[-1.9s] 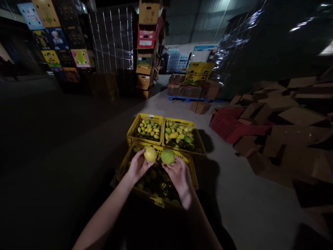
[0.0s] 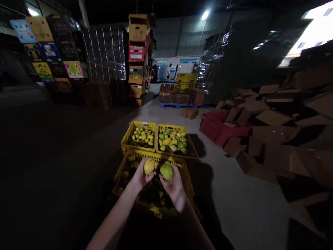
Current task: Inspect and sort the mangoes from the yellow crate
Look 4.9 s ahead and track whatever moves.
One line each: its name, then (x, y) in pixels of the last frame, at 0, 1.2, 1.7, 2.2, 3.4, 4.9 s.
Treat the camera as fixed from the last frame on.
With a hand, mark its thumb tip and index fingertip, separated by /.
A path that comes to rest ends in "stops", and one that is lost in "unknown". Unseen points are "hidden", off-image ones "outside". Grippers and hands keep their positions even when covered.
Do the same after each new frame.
small yellow mango: (149, 167) (154, 161) (141, 170) (141, 165) (128, 164) hidden
green mango: (166, 171) (175, 168) (170, 172) (162, 172) (153, 158) hidden
left hand: (147, 157)/(154, 163) (159, 168)/(155, 153) (140, 160)/(144, 157) (136, 160)/(140, 153) (126, 160)/(128, 152) (150, 165)/(153, 165)
right hand: (170, 163)/(168, 165) (168, 170)/(178, 162) (173, 163)/(168, 161) (168, 164)/(165, 161) (161, 157)/(158, 156) (172, 180)/(170, 180)

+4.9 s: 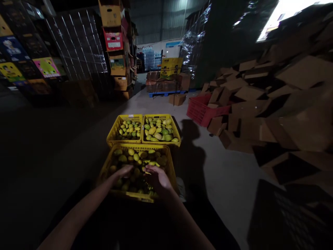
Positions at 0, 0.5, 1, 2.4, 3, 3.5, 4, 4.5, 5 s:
yellow-green mango: hidden hidden hidden (161, 157) (150, 159) (142, 153) (138, 156) (138, 154) (141, 155)
left hand: (134, 156)/(137, 155) (127, 177)/(125, 175) (129, 177)/(129, 173) unknown
right hand: (150, 167)/(148, 167) (150, 166)/(150, 165) (149, 162)/(148, 163) (168, 150)/(163, 150) (154, 154)/(150, 155) (139, 159)/(143, 147) (132, 162)/(138, 148) (140, 152)/(139, 151) (145, 149)/(143, 150)

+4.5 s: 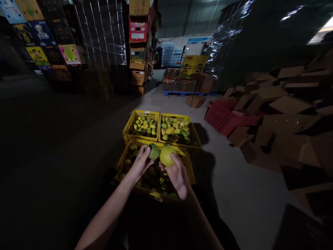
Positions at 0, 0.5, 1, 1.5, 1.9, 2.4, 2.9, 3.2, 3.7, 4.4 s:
yellow-green mango: (168, 156) (167, 156) (161, 157) (158, 156) (161, 151) (163, 150) (160, 152) (162, 154) (165, 164) (159, 165)
small dark green mango: (153, 151) (147, 151) (144, 151) (140, 151) (148, 148) (150, 146) (147, 148) (148, 152) (152, 162) (146, 162)
left hand: (150, 146)/(150, 149) (145, 145)/(150, 149) (140, 147)/(148, 148) (137, 146)/(141, 149) (151, 156)/(143, 144) (145, 148)/(145, 144) (152, 151)/(150, 144) (157, 155)/(151, 144) (157, 154)/(154, 147) (144, 154)/(148, 155)
right hand: (170, 153)/(168, 152) (173, 151)/(170, 151) (165, 150)/(159, 151) (161, 149)/(158, 150) (155, 155)/(165, 145) (165, 155)/(168, 146) (167, 156)/(169, 149) (169, 152)/(164, 152) (159, 166)/(161, 159) (159, 156)/(156, 158)

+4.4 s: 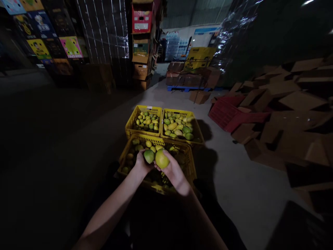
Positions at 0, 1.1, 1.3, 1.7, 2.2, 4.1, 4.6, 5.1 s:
yellow-green mango: (162, 159) (171, 160) (172, 162) (167, 153) (165, 151) (162, 170) hidden hidden
small dark green mango: (149, 156) (149, 155) (151, 157) (146, 149) (144, 144) hidden hidden hidden
left hand: (147, 148)/(151, 150) (150, 147)/(155, 149) (153, 148)/(157, 152) (144, 145)/(149, 142) (148, 145)/(144, 140) (143, 151)/(144, 154) (144, 154)/(145, 153) (143, 166)/(141, 164)
right hand: (163, 151)/(159, 152) (172, 149)/(166, 151) (172, 148)/(166, 153) (172, 150)/(168, 146) (164, 152)/(171, 145) (158, 171)/(162, 164) unknown

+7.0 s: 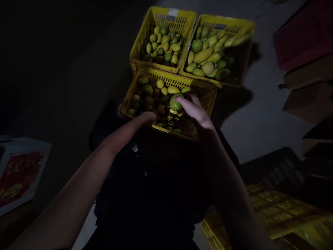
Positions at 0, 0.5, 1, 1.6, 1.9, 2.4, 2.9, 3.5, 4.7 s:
bright green mango: (176, 103) (187, 97) (203, 89) (194, 94) (205, 91) (200, 90) (198, 86) (200, 82) (163, 84)
large pale yellow-green mango: hidden hidden (167, 100) (173, 89) (175, 96) (173, 85) (169, 85) (162, 94) (178, 103)

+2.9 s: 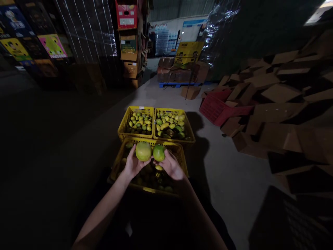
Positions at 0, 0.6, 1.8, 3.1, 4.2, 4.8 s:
bright green mango: (159, 152) (160, 149) (140, 152) (137, 154) hidden (141, 158)
large pale yellow-green mango: (144, 151) (141, 157) (149, 165) (147, 167) (158, 160) (161, 164)
left hand: (137, 145)/(147, 146) (138, 150)/(142, 148) (137, 143)/(143, 144) (137, 149)/(141, 148) unknown
right hand: (165, 150)/(158, 151) (159, 148)/(161, 143) (141, 170)/(152, 154) (147, 178)/(153, 159) (167, 150)/(155, 151) (166, 151)/(156, 154)

